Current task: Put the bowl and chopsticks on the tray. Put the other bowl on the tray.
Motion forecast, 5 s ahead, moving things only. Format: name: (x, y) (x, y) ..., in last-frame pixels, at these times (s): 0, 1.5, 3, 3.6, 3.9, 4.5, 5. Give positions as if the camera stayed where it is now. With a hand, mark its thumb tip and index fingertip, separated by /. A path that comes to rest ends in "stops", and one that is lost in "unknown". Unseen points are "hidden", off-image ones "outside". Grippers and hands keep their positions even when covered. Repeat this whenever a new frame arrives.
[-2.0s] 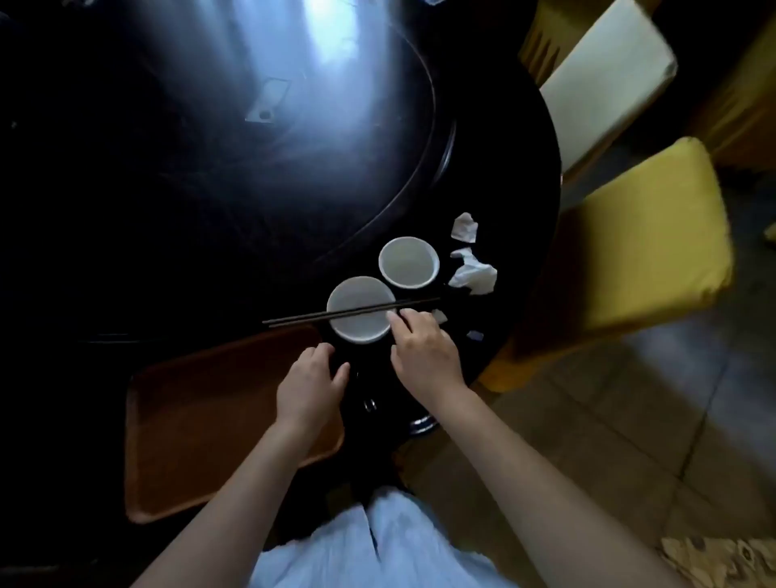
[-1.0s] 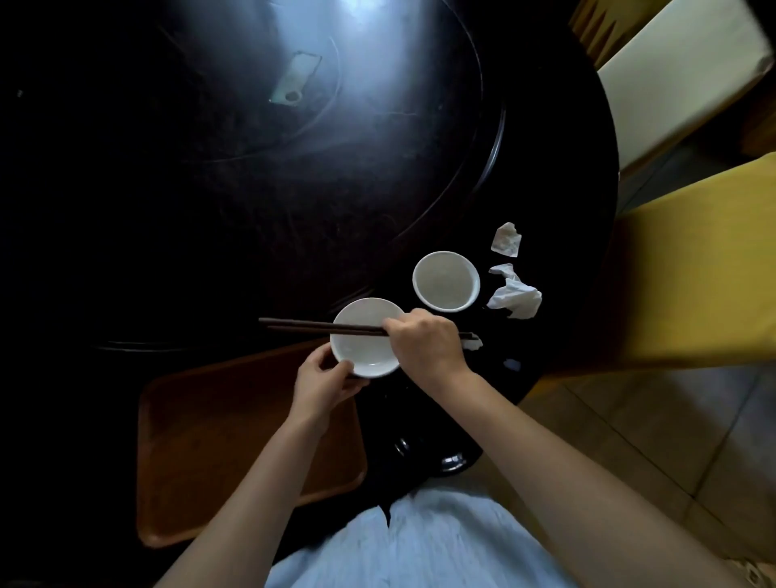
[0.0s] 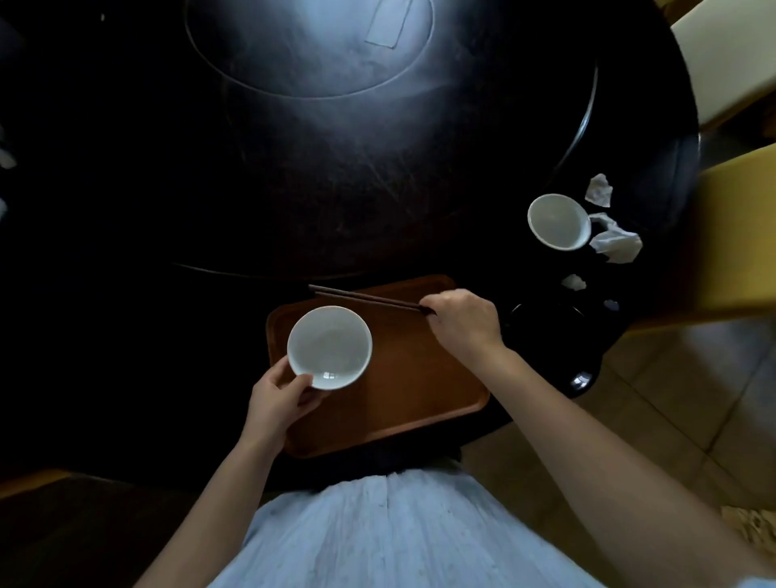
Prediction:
white bowl: (330, 347) (322, 337) stops
cream-white deep bowl: (559, 222) (559, 222) (559, 222) (559, 222) (560, 219) (601, 219) (512, 310)
black plate: (554, 352) (554, 352) (554, 352) (554, 352) (560, 343) (546, 327) (452, 341)
left hand: (311, 375)/(303, 349) (301, 361)/(295, 336) (465, 364)/(464, 355) (528, 331)/(516, 287) (519, 329)/(508, 304) (493, 331)/(500, 320) (414, 363)/(417, 354)
right hand: (432, 304)/(420, 295) (410, 326)/(398, 304) (523, 328)/(523, 323) (575, 269)/(565, 240) (580, 274)/(574, 263) (600, 258)/(594, 257) (525, 338)/(517, 346)

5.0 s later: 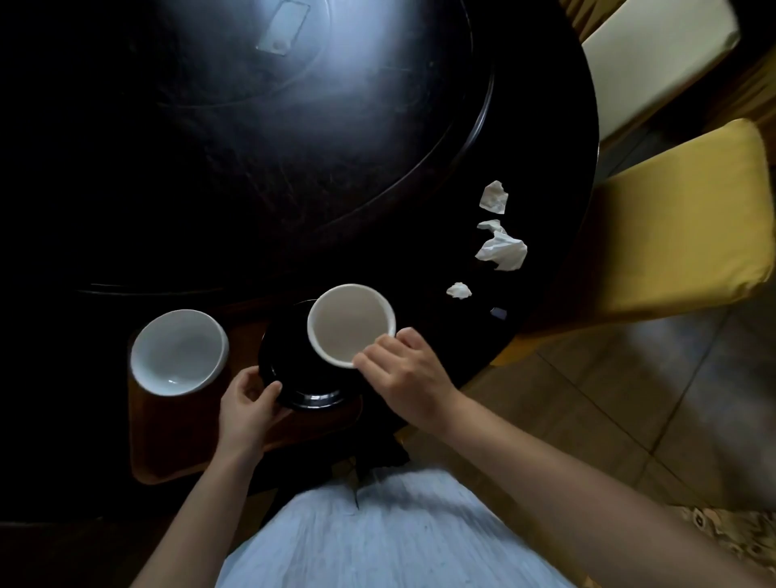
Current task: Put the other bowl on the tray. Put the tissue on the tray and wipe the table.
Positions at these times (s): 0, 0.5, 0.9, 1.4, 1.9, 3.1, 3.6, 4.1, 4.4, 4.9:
cream-white deep bowl: (350, 325) (309, 368) (303, 369) (297, 359) (285, 347) (285, 335) stops
black plate: (312, 356) (299, 375) (301, 376) (295, 367) (290, 360) (291, 353) stops
large white tissue: (503, 251) (503, 251) (503, 251) (503, 251) (503, 251) (503, 251) (495, 252) (495, 275) (500, 274) (535, 253)
small crumpled tissue scrap: (458, 291) (458, 291) (458, 291) (458, 291) (458, 291) (458, 291) (458, 291) (467, 267) (491, 245) (502, 201)
twisted tissue scrap: (491, 227) (491, 227) (491, 227) (491, 227) (491, 227) (491, 227) (491, 227) (491, 227) (498, 228) (507, 197)
left hand: (279, 380)/(278, 371) (261, 398)/(257, 380) (261, 405)/(261, 394) (258, 400)/(258, 396) (256, 394)/(258, 387) (386, 352)/(393, 343) (462, 300)/(473, 275) (468, 273)/(468, 259) (491, 248)/(493, 244) (501, 206)/(503, 195)
right hand: (370, 353)/(365, 361) (331, 392)/(328, 405) (341, 360)/(348, 330) (328, 353)/(336, 340) (319, 346)/(320, 331) (474, 337)/(476, 322) (518, 258)/(504, 239) (512, 275)/(509, 266) (517, 270)/(515, 266) (562, 246)/(550, 242)

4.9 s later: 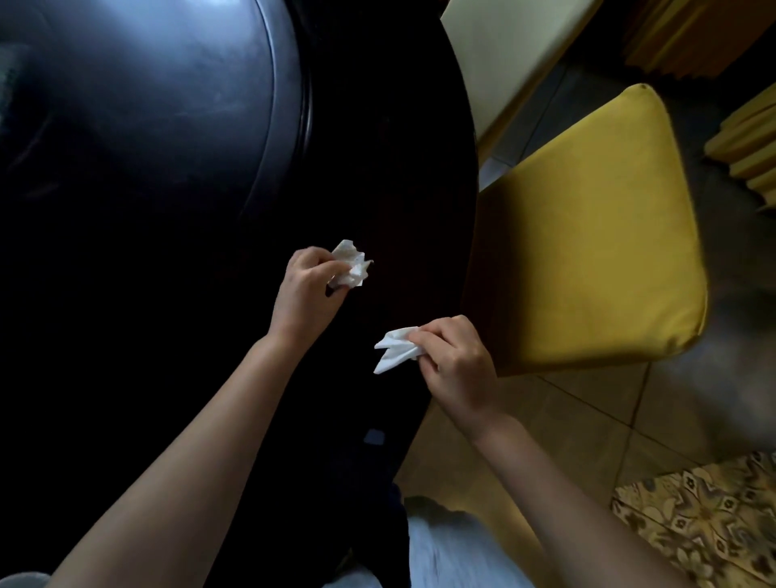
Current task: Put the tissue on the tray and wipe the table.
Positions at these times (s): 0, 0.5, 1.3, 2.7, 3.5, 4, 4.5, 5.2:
large white tissue: (398, 349) (414, 348) (293, 481) outside outside outside outside (358, 555)
small crumpled tissue scrap: (348, 276) (362, 283) (181, 549) outside outside stops
twisted tissue scrap: (354, 268) (363, 279) (178, 544) hidden hidden hidden hidden hidden
squarish tissue scrap: (348, 257) (359, 272) (183, 514) hidden hidden hidden hidden hidden
left hand: (346, 285)/(346, 268) (346, 284)/(357, 280) (178, 581)/(166, 554) outside outside outside outside outside/(241, 580)
right hand: (425, 342)/(414, 331) (439, 350)/(430, 335) (336, 478)/(321, 476) outside outside outside outside (377, 585)/(368, 567)

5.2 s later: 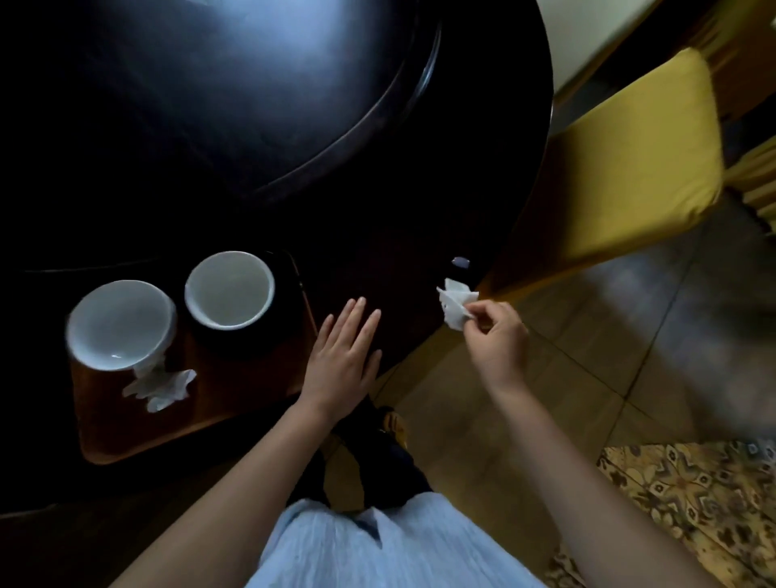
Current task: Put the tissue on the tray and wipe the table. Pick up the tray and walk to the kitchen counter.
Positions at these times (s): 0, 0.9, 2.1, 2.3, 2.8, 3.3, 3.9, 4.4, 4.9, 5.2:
large white tissue: (457, 303) (452, 243) (440, 322) (457, 337) (442, 330) (337, 348) (278, 357) (271, 361) (277, 364) (277, 364)
left hand: (377, 349)/(373, 308) (390, 322)/(379, 286) (390, 322)/(379, 286) (390, 322)/(380, 286) (389, 378)/(377, 338) (261, 418)/(254, 379) (135, 427)/(125, 385) (131, 431)/(127, 388) (80, 390)/(69, 377) (79, 390)/(74, 377)
right hand: (470, 321)/(465, 310) (471, 262)/(461, 241) (459, 330)/(450, 321) (485, 345)/(467, 334) (476, 345)/(454, 327) (362, 365)/(343, 347) (289, 383)/(276, 366) (258, 400)/(263, 386) (306, 323)/(314, 298) (313, 321)/(311, 302)

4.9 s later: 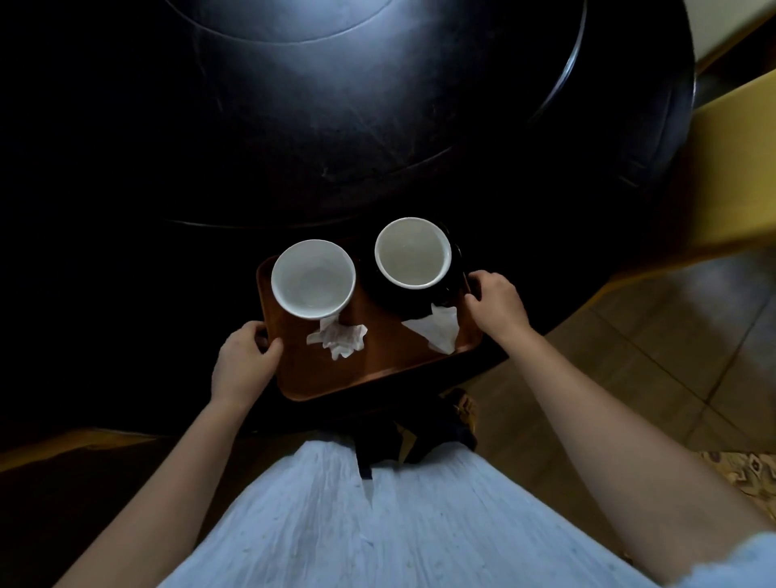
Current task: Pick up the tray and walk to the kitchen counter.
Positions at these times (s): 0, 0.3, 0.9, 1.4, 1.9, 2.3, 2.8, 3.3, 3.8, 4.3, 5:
white bowl: (313, 279) (313, 279) (310, 278) (322, 271) (415, 271) (593, 381) outside outside outside outside hidden
pair of dark chopsticks: hidden hidden hidden hidden (481, 263) (676, 397) hidden hidden hidden hidden hidden
cream-white deep bowl: (412, 252) (412, 252) (413, 259) (429, 259) (545, 309) (752, 501) outside outside outside hidden hidden
black plate: (411, 269) (411, 269) (413, 276) (426, 277) (528, 327) (707, 503) outside outside outside hidden hidden
brown tray: (367, 312) (368, 311) (365, 315) (375, 317) (455, 338) (601, 473) outside outside outside outside hidden
large white tissue: (435, 329) (435, 329) (430, 339) (440, 344) (509, 402) (625, 561) outside outside outside outside hidden
small crumpled tissue scrap: (341, 339) (341, 339) (333, 342) (338, 339) (409, 352) (546, 470) outside outside outside outside hidden
left hand: (279, 336)/(264, 325) (274, 337)/(267, 325) (269, 335)/(268, 320) (273, 324)/(280, 301) (342, 305)/(361, 277) (471, 376)/(511, 368) outside outside outside outside unknown
right hand: (469, 291)/(473, 269) (473, 290)/(468, 273) (462, 302)/(461, 284) (474, 314)/(472, 295) (571, 381)/(570, 356) (724, 574)/(738, 541) outside outside outside outside unknown

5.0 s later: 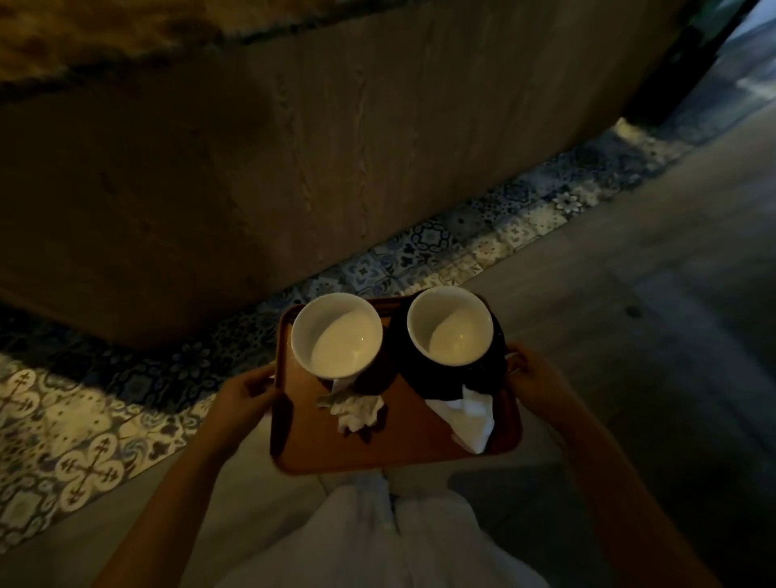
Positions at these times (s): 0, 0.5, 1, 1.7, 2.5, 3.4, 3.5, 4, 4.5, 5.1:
white bowl: (337, 336) (377, 233) (374, 177) (351, 100) outside outside outside outside outside outside
cream-white deep bowl: (450, 325) (464, 210) (444, 149) (413, 80) outside outside outside outside outside outside
black plate: (447, 348) (467, 229) (449, 164) (416, 93) outside outside outside outside outside outside
brown tray: (393, 381) (428, 262) (422, 196) (393, 119) outside outside outside outside outside outside
large white tissue: (466, 417) (491, 277) (477, 198) (440, 120) outside outside outside outside outside outside
small crumpled tissue scrap: (355, 411) (404, 288) (406, 219) (377, 135) (400, 13) outside outside outside outside outside
left hand: (283, 387)/(290, 359) (345, 281)/(346, 261) (353, 221)/(350, 206) (331, 134)/(336, 113) (351, 8)/outside outside outside outside outside outside
right hand: (499, 368)/(494, 355) (508, 245)/(505, 238) (486, 171)/(483, 167) (459, 110)/(453, 102) outside outside outside outside outside outside

